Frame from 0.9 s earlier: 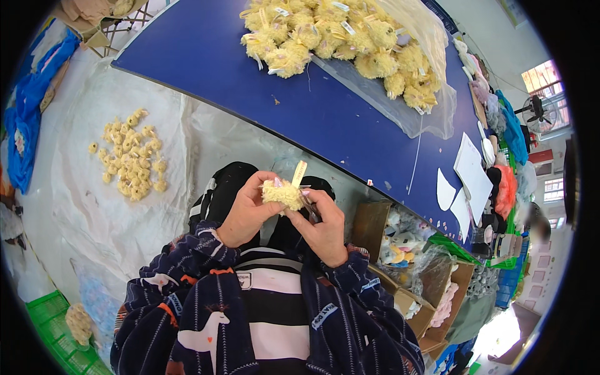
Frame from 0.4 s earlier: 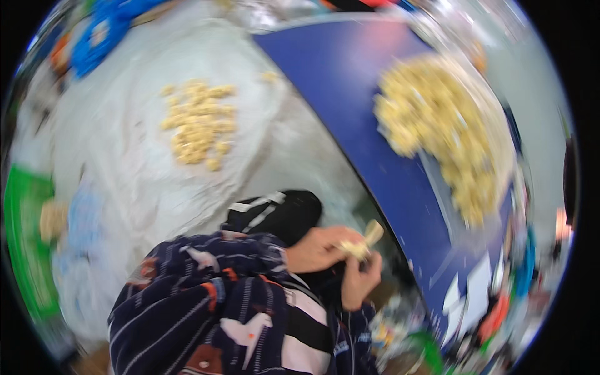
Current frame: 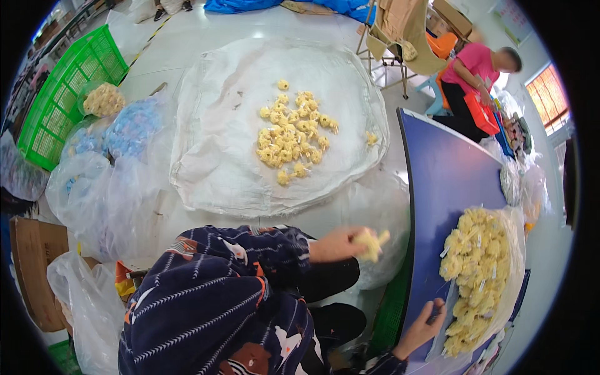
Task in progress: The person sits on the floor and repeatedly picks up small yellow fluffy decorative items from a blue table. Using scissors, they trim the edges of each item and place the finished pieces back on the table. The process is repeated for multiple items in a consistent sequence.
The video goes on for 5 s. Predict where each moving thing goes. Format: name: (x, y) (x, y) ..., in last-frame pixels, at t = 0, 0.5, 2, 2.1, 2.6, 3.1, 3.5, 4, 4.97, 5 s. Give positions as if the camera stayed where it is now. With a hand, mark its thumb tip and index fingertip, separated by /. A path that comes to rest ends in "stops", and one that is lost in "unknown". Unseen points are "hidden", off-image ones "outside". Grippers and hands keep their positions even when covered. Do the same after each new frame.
small thread scissors: (434, 313) (449, 267) (394, 339) (393, 342) (391, 332) (388, 335) (381, 337) (374, 334) (363, 331) (364, 331)
yellow fluffy bunny head: (452, 267) (455, 260) (377, 327) (375, 327) (370, 317) (366, 321) (371, 302) (362, 311) (351, 309) (351, 309)
left hand: (365, 248)/(374, 236) (352, 240)/(355, 239) (372, 331)/(380, 323) (371, 331)/(380, 323) (375, 317)/(375, 318) (370, 322)/(373, 320) (357, 309)/(375, 300) (349, 316)/(375, 297) (346, 314)/(363, 304) (345, 316)/(363, 307)
right hand: (430, 303)/(437, 300) (446, 262)/(460, 258) (386, 330)/(387, 325) (384, 331)/(386, 327) (384, 325)/(379, 320) (380, 326)/(377, 322) (375, 324)/(376, 320) (368, 324)/(366, 321) (357, 321)/(360, 320) (357, 322)/(359, 320)

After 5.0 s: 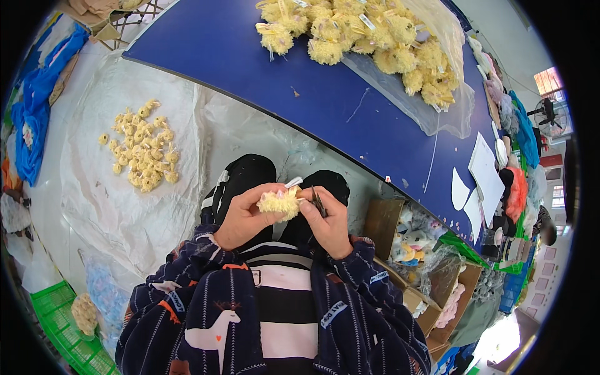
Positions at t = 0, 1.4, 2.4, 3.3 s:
small thread scissors: (318, 202) (308, 211) (320, 55) (371, 123)
yellow fluffy bunny head: (326, 52) (326, 52) (322, 49) (353, 115)
left hand: (279, 216)/(283, 189) (278, 207)/(278, 188) (278, 204)/(283, 195) (278, 189)/(281, 182)
right hand: (298, 205)/(300, 200) (289, 207)/(294, 205) (319, 62)/(329, 45) (358, 122)/(366, 108)

